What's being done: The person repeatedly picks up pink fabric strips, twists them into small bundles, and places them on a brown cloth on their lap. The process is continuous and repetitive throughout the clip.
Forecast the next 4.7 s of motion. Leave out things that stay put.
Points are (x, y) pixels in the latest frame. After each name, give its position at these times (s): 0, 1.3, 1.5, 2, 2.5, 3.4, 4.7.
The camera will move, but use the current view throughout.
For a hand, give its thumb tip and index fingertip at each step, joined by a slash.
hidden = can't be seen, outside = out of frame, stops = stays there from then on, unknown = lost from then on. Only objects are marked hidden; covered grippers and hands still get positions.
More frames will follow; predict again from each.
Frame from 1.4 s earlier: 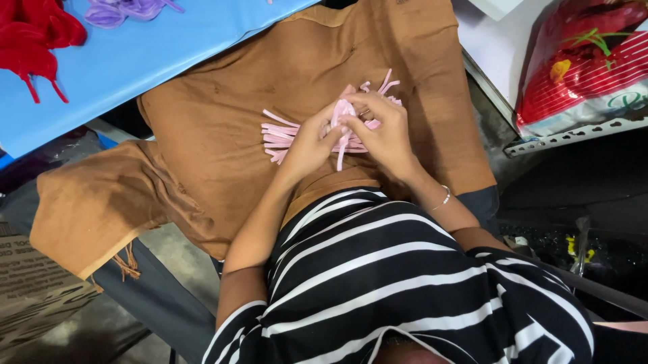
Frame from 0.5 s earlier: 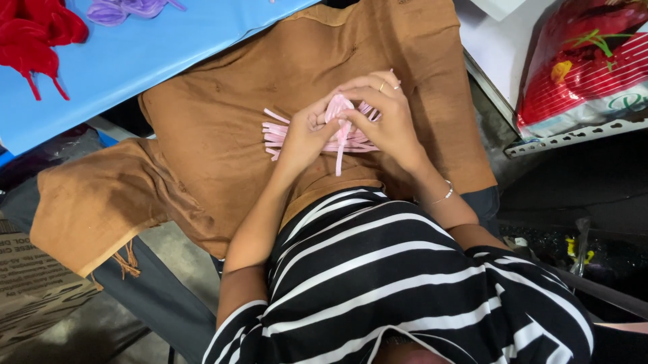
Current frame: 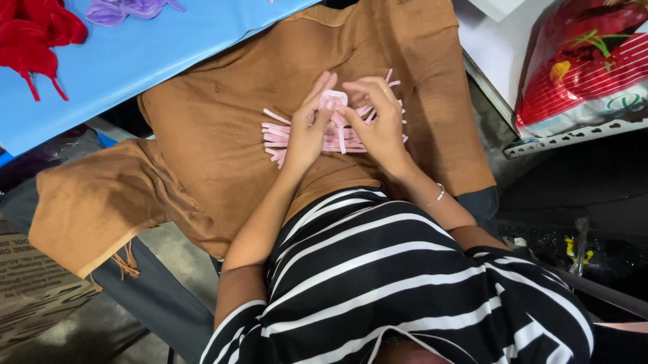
pink pipe-cleaner petal with stem: (334, 105) (339, 117) (345, 132) (345, 128) (344, 105) (325, 94) hidden
left hand: (333, 101)/(335, 73) (330, 118)/(341, 92) (344, 124)/(351, 111) (338, 123)/(345, 92) (347, 121)/(354, 104) (333, 105)/(339, 103) unknown
right hand: (338, 106)/(344, 84) (349, 103)/(341, 88) (349, 115)/(344, 110) (352, 110)/(351, 94) (350, 93)/(352, 86) (348, 81)/(337, 58) (327, 143)/(322, 136)

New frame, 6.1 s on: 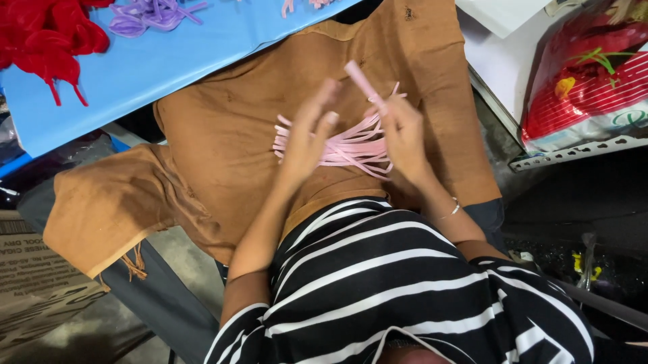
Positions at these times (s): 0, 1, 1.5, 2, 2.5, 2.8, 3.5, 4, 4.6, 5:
pink pipe-cleaner strip: (369, 89) (277, 124) (296, 158) (343, 154) (336, 144) (332, 139) (305, 111) (305, 111) (305, 109) (306, 116)
left hand: (333, 112)/(335, 85) (206, 86)/(205, 70) (250, 91)/(244, 73) (341, 119)/(338, 111) (343, 125)/(350, 113) (340, 121)/(350, 120) (279, 93)/(288, 81) (277, 99)/(285, 85) (271, 96)/(278, 84) (280, 91)/(283, 83)
right hand: (383, 106)/(366, 115) (359, 182)/(351, 179) (360, 174)/(355, 177) (344, 116)/(351, 92) (346, 109)/(348, 112) (347, 110)/(347, 104) (340, 135)/(339, 131) (345, 127)/(347, 118) (351, 120)/(349, 111) (348, 127)/(334, 121)

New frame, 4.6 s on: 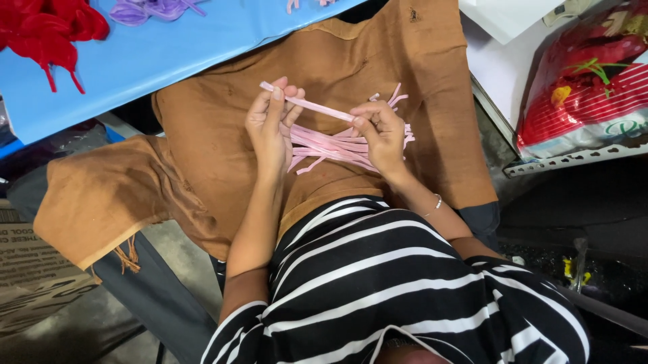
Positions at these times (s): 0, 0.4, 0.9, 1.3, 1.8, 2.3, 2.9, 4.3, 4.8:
pink pipe-cleaner strip: (309, 105) (309, 113) (322, 119) (314, 120) (329, 114) (318, 108) (335, 121) (326, 134) (341, 112)
left hand: (275, 90)/(283, 79) (284, 86)/(287, 79) (308, 93)/(313, 85) (306, 94)/(306, 86) (323, 107)/(328, 95) (317, 104)/(324, 95) (337, 124)/(339, 121) (320, 108)/(334, 102) (339, 117)/(336, 115)
right hand: (354, 118)/(352, 109) (351, 125)/(337, 119) (327, 138)/(317, 132) (321, 147)/(315, 143) (325, 120)/(327, 125) (329, 116)/(339, 99) (341, 116)/(344, 112) (335, 149)/(334, 153) (342, 132)/(345, 138)

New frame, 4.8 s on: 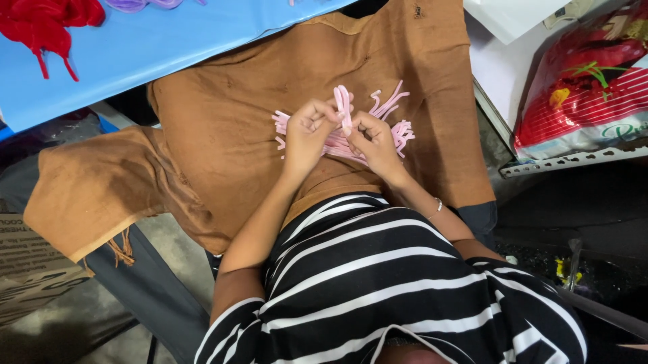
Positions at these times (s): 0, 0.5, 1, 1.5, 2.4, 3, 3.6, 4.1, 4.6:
pink pipe-cleaner strip: (344, 109) (336, 122) (332, 119) (327, 110) (267, 81) (298, 72) (205, 37) (290, 30) (322, 59)
pink pipe-cleaner strip: hidden hidden hidden hidden (327, 93) (321, 109) (271, 83) (294, 137) (331, 126)
left hand: (342, 113)/(339, 111) (338, 121)/(344, 111) (332, 113)/(336, 96) (332, 110)/(339, 93) (283, 90)/(280, 73) (304, 78)/(310, 81) (191, 11)/(207, 5) (293, 49)/(303, 50) (325, 78)/(341, 70)
right hand: (345, 129)/(347, 136) (336, 141)/(341, 147) (335, 135)/(339, 143) (332, 129)/(335, 139) (360, 117)/(356, 107) (346, 135)/(334, 117) (362, 159)/(343, 156) (344, 221)/(334, 225) (334, 89)/(337, 79)

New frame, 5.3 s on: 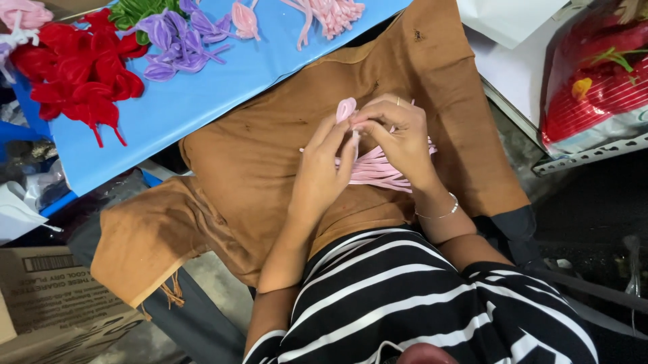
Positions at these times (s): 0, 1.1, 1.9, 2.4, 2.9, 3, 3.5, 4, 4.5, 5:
pink pipe-cleaner strip: (345, 111) (294, 92) (305, 95) (312, 98) (299, 90) (307, 90) (331, 95) (330, 95) (330, 97) (323, 94)
pink pipe-cleaner strip: (354, 145) (320, 128) (326, 132) (327, 137) (325, 138) (329, 140) (341, 130) (340, 122) (343, 120) (333, 116)
left hand: (355, 133)/(358, 119) (288, 104)/(305, 108) (298, 109)/(317, 118) (308, 113)/(326, 119) (299, 106)/(317, 112) (306, 104)/(323, 108) (327, 103)/(341, 102) (342, 101)/(348, 99) (334, 108)/(346, 101) (331, 108)/(342, 106)
right hand: (351, 122)/(352, 120) (345, 156)/(345, 157) (344, 152)/(341, 133) (342, 160)/(340, 155) (350, 165)/(348, 149) (352, 171)/(349, 154) (360, 148)/(344, 147) (340, 135)/(344, 119) (340, 133)/(352, 112) (343, 122)/(349, 104)

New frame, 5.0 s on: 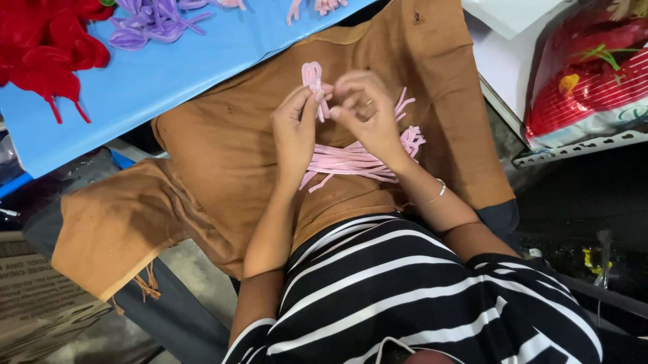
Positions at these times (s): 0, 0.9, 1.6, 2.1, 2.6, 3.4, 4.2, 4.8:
pink pipe-cleaner strip: (312, 78) (343, 100) (323, 94) (315, 95) (310, 89) (332, 101) (348, 108) (357, 110)
pink pipe-cleaner strip: (322, 103) (347, 121) (335, 120) (330, 126) (338, 120) (346, 103) (356, 118) (359, 126)
left hand: (321, 93)/(332, 92) (346, 121)/(343, 113) (341, 120)/(340, 97) (331, 113)/(332, 98) (326, 108)/(333, 93) (355, 118)/(363, 100) (362, 130)/(372, 117) (366, 139)/(376, 134)
right hand: (332, 110)/(339, 90) (360, 121)/(367, 125) (339, 138)/(344, 144) (336, 139)/(342, 146) (344, 135)/(348, 143) (347, 126)/(351, 136) (357, 108)/(356, 98) (361, 115)/(358, 104)

